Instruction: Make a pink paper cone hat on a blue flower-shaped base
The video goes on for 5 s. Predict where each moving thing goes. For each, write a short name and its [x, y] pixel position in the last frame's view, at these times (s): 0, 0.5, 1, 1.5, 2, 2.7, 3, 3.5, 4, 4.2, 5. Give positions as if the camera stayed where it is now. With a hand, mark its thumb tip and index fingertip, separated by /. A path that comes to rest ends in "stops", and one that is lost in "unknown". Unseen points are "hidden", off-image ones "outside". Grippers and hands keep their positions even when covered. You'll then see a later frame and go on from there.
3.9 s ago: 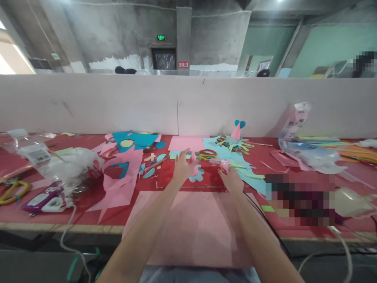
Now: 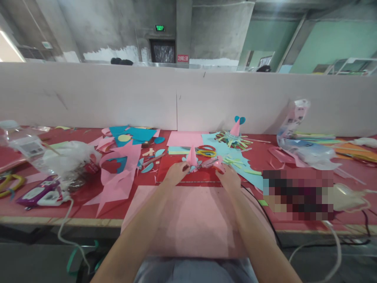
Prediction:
small pink glue gun: [215, 163] [217, 162] [218, 162] [225, 162] stops
left hand: [189, 168]/[190, 169] [189, 168]/[191, 169] [192, 169]/[193, 169] [194, 171]/[197, 171] [193, 174]/[200, 170] [192, 173]/[199, 170] [193, 173]/[199, 170] [193, 148]/[190, 142] [191, 144]/[191, 142] [191, 147]/[194, 143] [194, 175]/[195, 172]
right hand: [217, 170]/[221, 163] [219, 169]/[222, 162] [219, 168]/[225, 163] [224, 167]/[230, 164] stops

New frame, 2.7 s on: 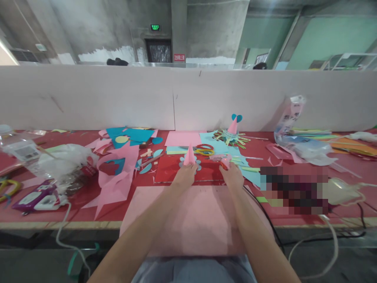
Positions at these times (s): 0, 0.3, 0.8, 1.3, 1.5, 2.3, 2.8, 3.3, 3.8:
small pink glue gun: [223, 160] [223, 159] [224, 159] [225, 158] [225, 158] [224, 159] [223, 158] [209, 161] [208, 161]
left hand: [191, 173]/[197, 170] [192, 172]/[198, 169] [190, 147]/[188, 142] [188, 143]/[189, 141] [189, 147]/[192, 142] [192, 175]/[193, 171] [187, 169]/[189, 170] stops
right hand: [221, 165]/[228, 162] [221, 166]/[228, 162] [222, 165]/[229, 162] [222, 165]/[229, 162] [222, 165]/[229, 162] [221, 164]/[229, 162] [220, 164]/[226, 162] [211, 169]/[215, 162] [211, 168]/[214, 161]

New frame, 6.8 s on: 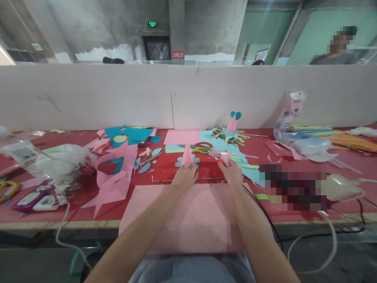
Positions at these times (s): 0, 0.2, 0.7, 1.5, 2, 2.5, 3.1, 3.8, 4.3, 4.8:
left hand: [197, 172]/[199, 169] [193, 168]/[195, 165] [191, 152]/[187, 147] [183, 169]/[188, 168] [184, 171]/[189, 171] [182, 175]/[188, 174] [183, 157]/[182, 149] [187, 155]/[188, 147] [194, 171]/[192, 169] [195, 173]/[193, 171]

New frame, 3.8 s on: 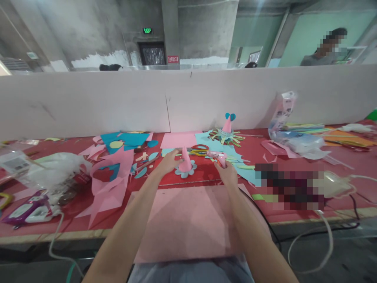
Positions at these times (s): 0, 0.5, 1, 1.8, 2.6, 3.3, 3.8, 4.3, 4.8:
small pink glue gun: [219, 157] [219, 158] [219, 158] [220, 158] [223, 156] [227, 154] [225, 154] [210, 160] [205, 162]
left hand: [183, 159]/[184, 151] [191, 175]/[188, 172] [191, 177]/[190, 174] [180, 174]/[185, 170] [185, 171]/[186, 169] [184, 175]/[183, 171] [183, 173]/[183, 175] [180, 172]/[181, 172] [180, 172]/[181, 172]

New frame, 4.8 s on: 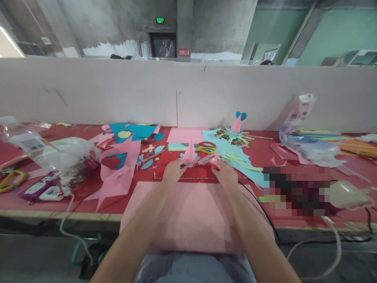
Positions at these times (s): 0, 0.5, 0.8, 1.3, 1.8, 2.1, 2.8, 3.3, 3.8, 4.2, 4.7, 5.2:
small pink glue gun: [211, 160] [211, 159] [212, 159] [214, 159] [222, 158] stops
left hand: [186, 166]/[187, 167] [186, 166]/[187, 167] [186, 167]/[187, 167] [187, 167]/[188, 167] [190, 167]/[192, 166] [190, 169]/[194, 167] [193, 170]/[197, 164] [190, 168]/[193, 167] [187, 167]/[191, 165] [184, 166]/[190, 165] [195, 169]/[197, 166] [191, 147]/[189, 142]
right hand: [213, 166]/[216, 160] [214, 166]/[216, 159] [215, 166]/[218, 159] [215, 165]/[220, 160] [221, 165]/[226, 162] stops

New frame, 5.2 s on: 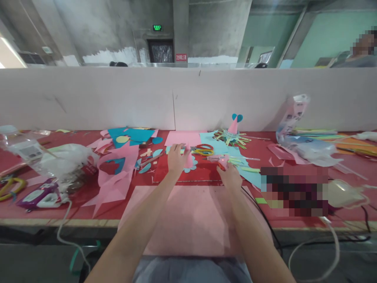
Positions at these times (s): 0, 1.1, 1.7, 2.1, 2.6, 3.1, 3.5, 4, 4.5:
pink paper cone on blue flower base: [188, 160] [182, 152] [185, 161] stops
small pink glue gun: [221, 160] [221, 160] [223, 158] [223, 158] [223, 158] [222, 159] [220, 159] [209, 163] [207, 163]
left hand: [188, 150]/[186, 146] [178, 137]/[181, 136] [185, 167]/[185, 165] [186, 175]/[185, 172] [186, 173]/[186, 175] [186, 171]/[186, 174] [183, 170]/[184, 171] stops
right hand: [219, 166]/[226, 163] [219, 165]/[226, 163] [220, 164]/[227, 163] [220, 164]/[227, 163] [219, 164]/[226, 162] [219, 164]/[225, 164] [218, 166]/[224, 164] [210, 171]/[215, 164] [208, 171]/[212, 164]

